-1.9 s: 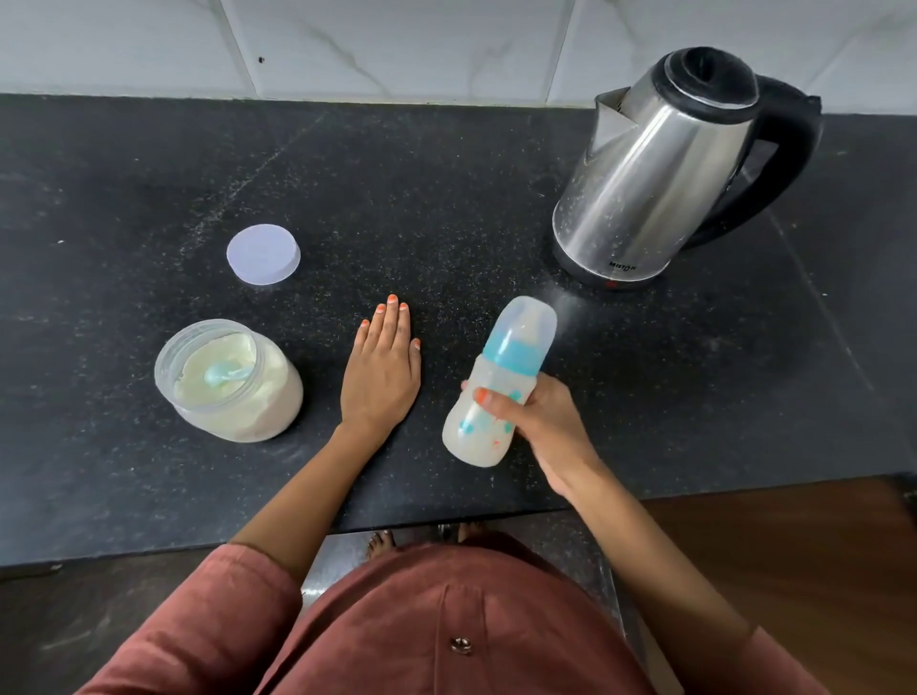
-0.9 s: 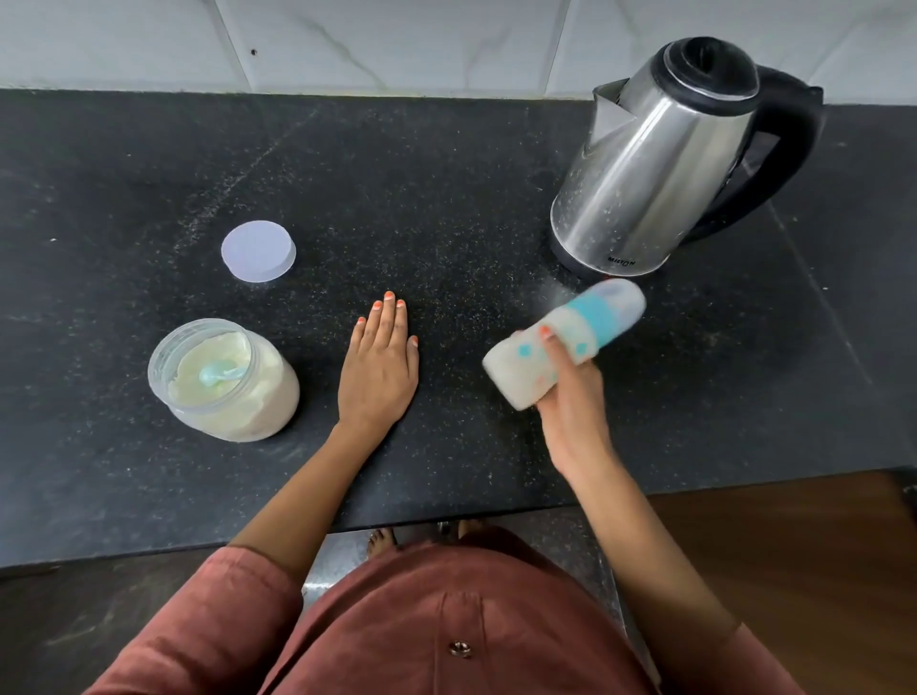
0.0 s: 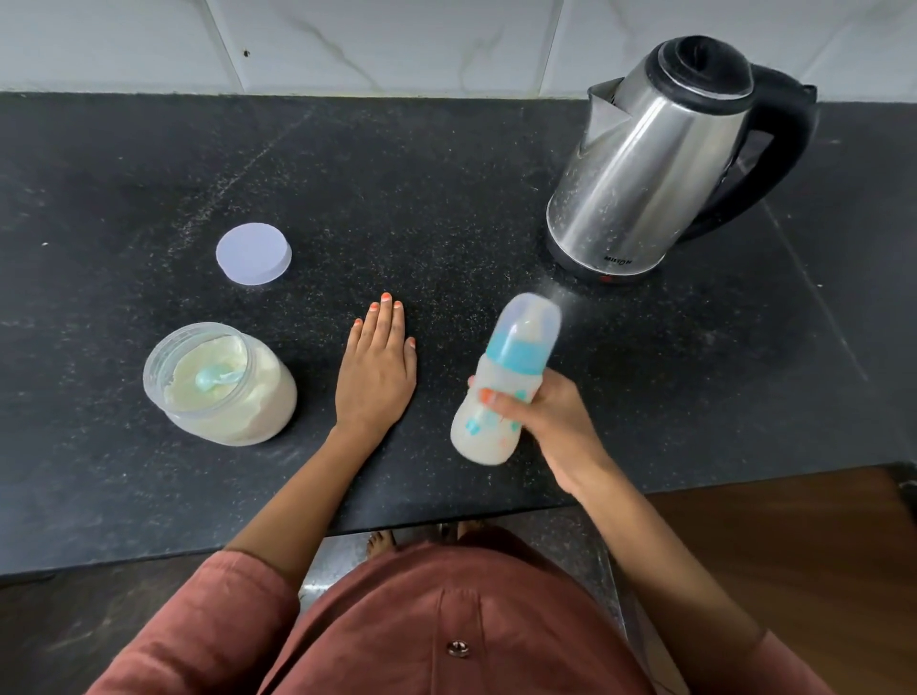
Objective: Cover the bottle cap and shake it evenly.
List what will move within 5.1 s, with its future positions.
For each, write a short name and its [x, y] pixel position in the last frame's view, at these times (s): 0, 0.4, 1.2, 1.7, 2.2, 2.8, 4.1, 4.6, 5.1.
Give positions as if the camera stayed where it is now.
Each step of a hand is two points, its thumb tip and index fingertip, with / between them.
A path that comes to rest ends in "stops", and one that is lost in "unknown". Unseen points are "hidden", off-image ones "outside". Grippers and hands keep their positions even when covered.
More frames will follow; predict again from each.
baby bottle with blue collar: [506, 378] [513, 369] [520, 357] [566, 335] [512, 369] [572, 334] [499, 381] [545, 351] [569, 339]
right hand: [474, 401]/[480, 369] [480, 380]/[489, 356] [487, 362]/[496, 342] [541, 325]/[549, 314] [478, 384]/[487, 358] [543, 326]/[555, 309] [471, 394]/[479, 372] [529, 349]/[533, 330] [548, 331]/[553, 318]

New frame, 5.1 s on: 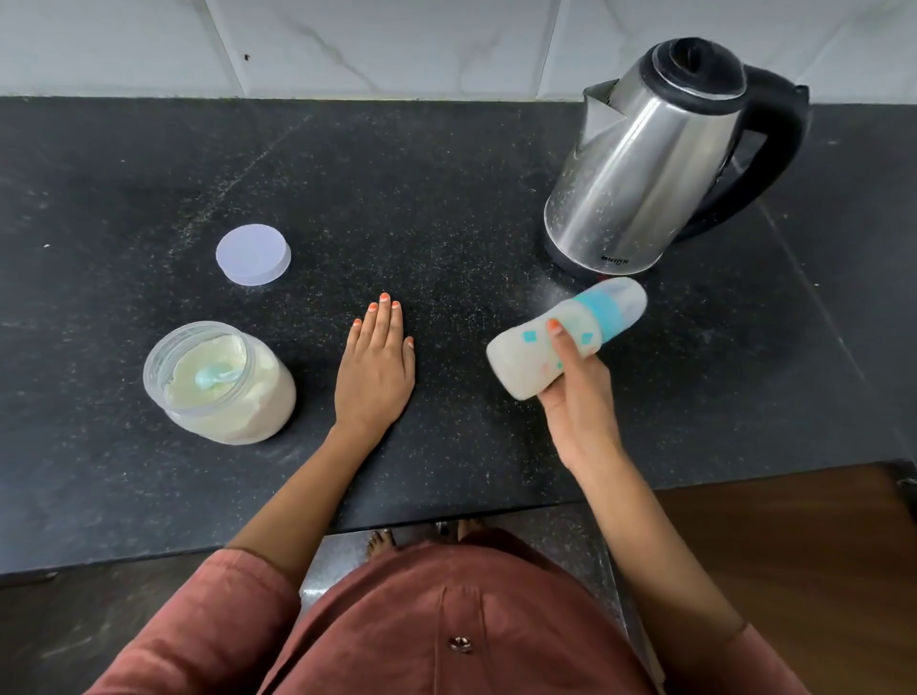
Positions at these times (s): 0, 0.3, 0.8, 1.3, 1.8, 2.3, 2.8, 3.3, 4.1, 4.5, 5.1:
baby bottle with blue collar: [566, 337] [564, 333] [537, 350] [513, 375] [540, 353] [533, 358] [555, 320] [570, 319] [528, 351] [545, 342] [558, 338]
right hand: [544, 329]/[549, 316] [551, 322]/[552, 308] [505, 347]/[517, 327] [480, 396]/[490, 363] [571, 315]/[523, 316] [570, 311]/[500, 327] [527, 348]/[531, 314] [517, 334]/[547, 310] [494, 365]/[508, 341] [506, 369]/[534, 323] [516, 351]/[545, 313]

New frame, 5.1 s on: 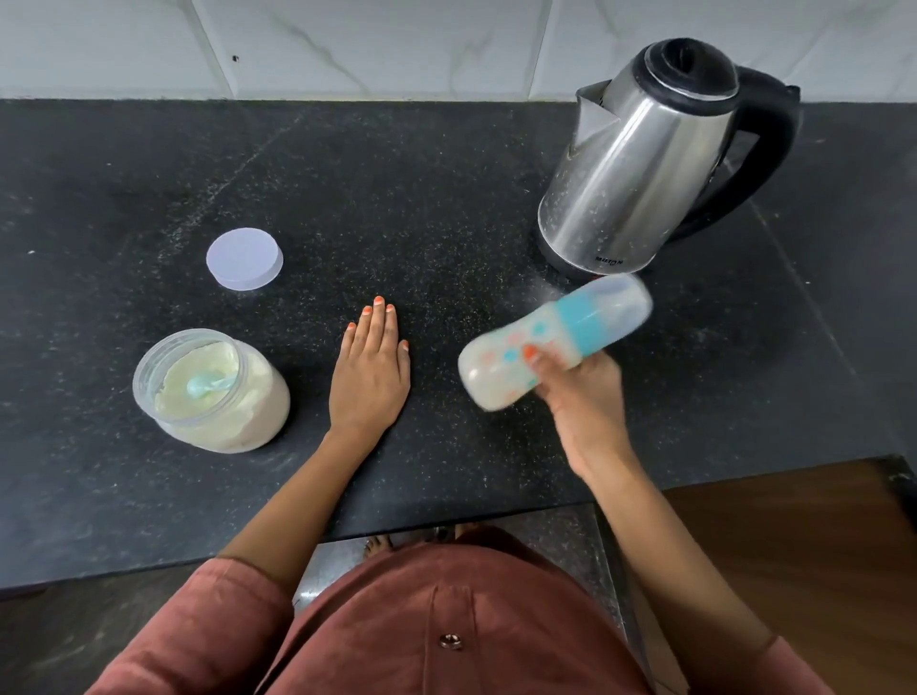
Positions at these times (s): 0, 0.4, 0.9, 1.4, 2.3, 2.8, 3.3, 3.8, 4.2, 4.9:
baby bottle with blue collar: [555, 341] [539, 360] [603, 308] [517, 372] [593, 309] [533, 348] [545, 351] [568, 327] [532, 361] [532, 364]
right hand: [513, 355]/[541, 316] [502, 380]/[529, 340] [577, 306]/[594, 290] [493, 382]/[506, 356] [572, 309]/[591, 289] [507, 357]/[526, 328] [525, 354]/[537, 330] [546, 325]/[559, 309] [513, 363]/[523, 342] [509, 372]/[521, 342]

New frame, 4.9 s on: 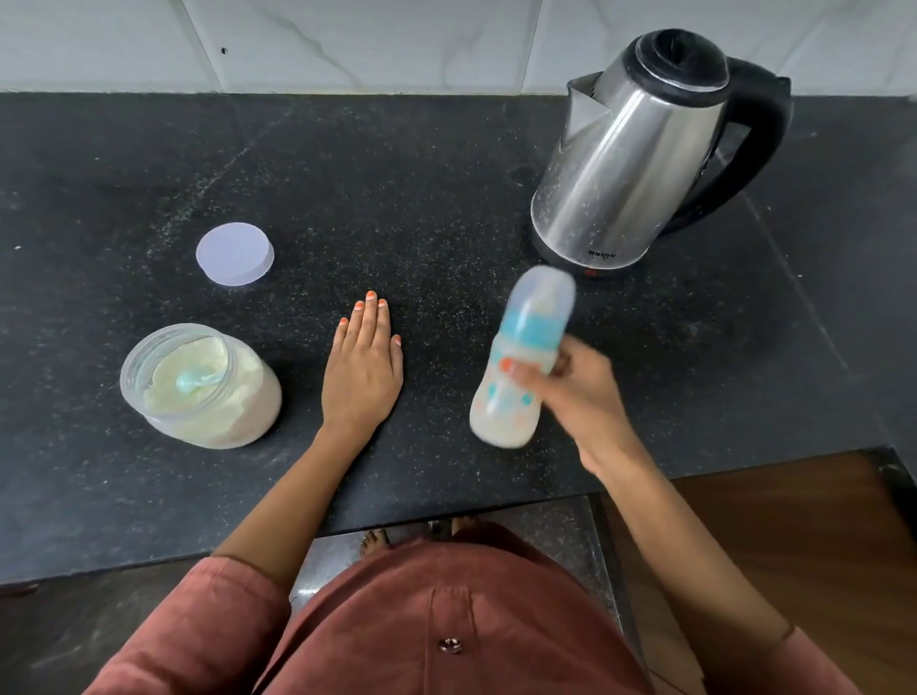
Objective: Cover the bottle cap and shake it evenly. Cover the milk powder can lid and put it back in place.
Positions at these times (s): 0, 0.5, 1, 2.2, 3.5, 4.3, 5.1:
baby bottle with blue collar: [523, 357] [530, 352] [573, 312] [496, 364] [492, 317] [450, 193] [444, 194]
right hand: [501, 365]/[512, 335] [514, 354]/[524, 328] [544, 312]/[560, 292] [476, 375]/[490, 343] [472, 342]/[488, 300] [446, 223]/[442, 182] [463, 239]/[470, 203]

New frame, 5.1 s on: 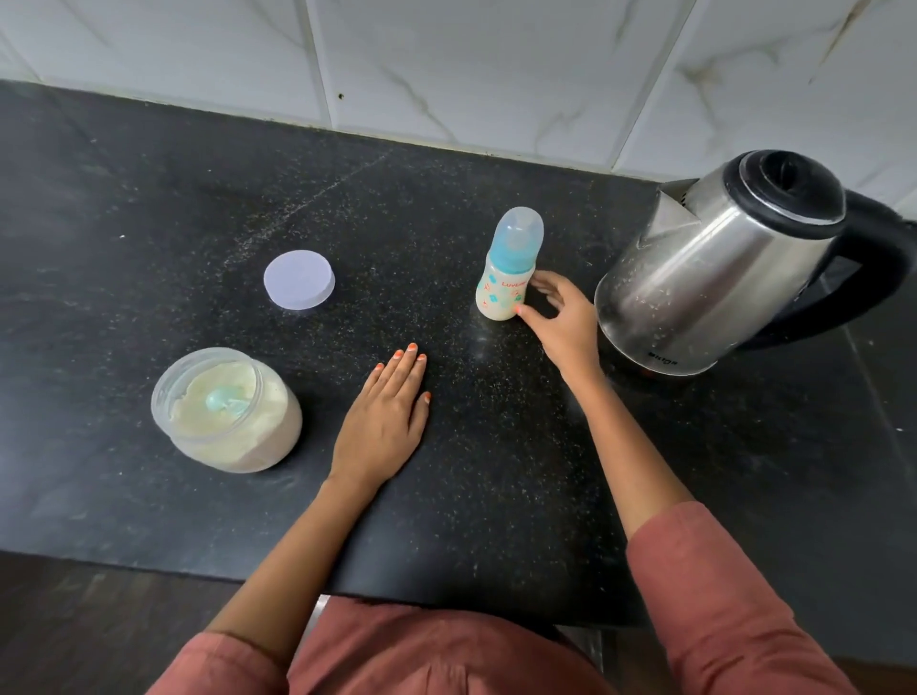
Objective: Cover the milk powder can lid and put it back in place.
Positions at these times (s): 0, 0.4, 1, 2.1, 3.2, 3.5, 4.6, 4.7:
clear milk powder jar: [229, 411] [229, 411] [229, 411] [203, 410] [199, 417] [201, 417] [191, 419] [191, 419]
round lavender lid: [299, 279] [299, 279] [296, 279] [226, 371] [210, 392] [220, 391] stops
left hand: [428, 391]/[418, 354] [421, 391]/[422, 354] [187, 399]/[174, 280] [204, 465]/[224, 353] [206, 464]/[226, 353] [208, 468]/[230, 355] [206, 462]/[218, 357] [210, 466]/[219, 355]
right hand: [517, 311]/[533, 276] [467, 336]/[470, 315] [292, 297]/[301, 262] [150, 414]/[171, 309] [176, 439]/[171, 311] [141, 415]/[177, 324] [120, 398]/[200, 321] [127, 431]/[180, 322]

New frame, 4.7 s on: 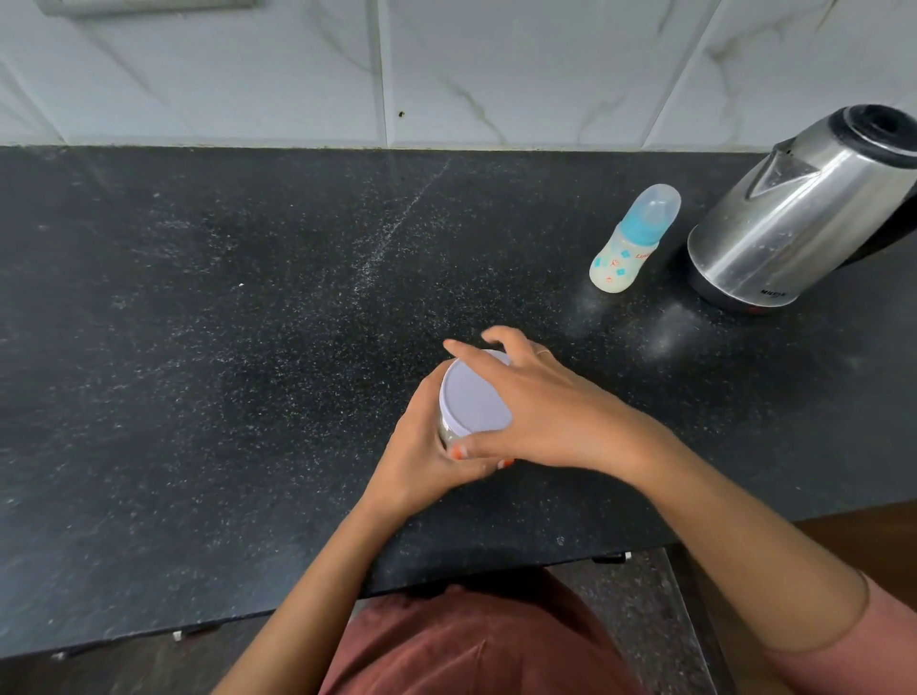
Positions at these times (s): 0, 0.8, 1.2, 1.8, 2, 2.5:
clear milk powder jar: [476, 423] [475, 422] [476, 418] [484, 425] [484, 421] [483, 294]
round lavender lid: [484, 394] [480, 397] [481, 395] [487, 398] [486, 397] [483, 259]
left hand: [512, 459]/[477, 361] [503, 451]/[474, 371] [514, 446]/[480, 373] [493, 471]/[460, 362] [491, 465]/[458, 361] [491, 323]/[460, 247]
right hand: [451, 442]/[443, 337] [445, 420]/[429, 377] [439, 414]/[429, 373] [483, 486]/[507, 383] [466, 477]/[501, 376] [483, 333]/[498, 254]

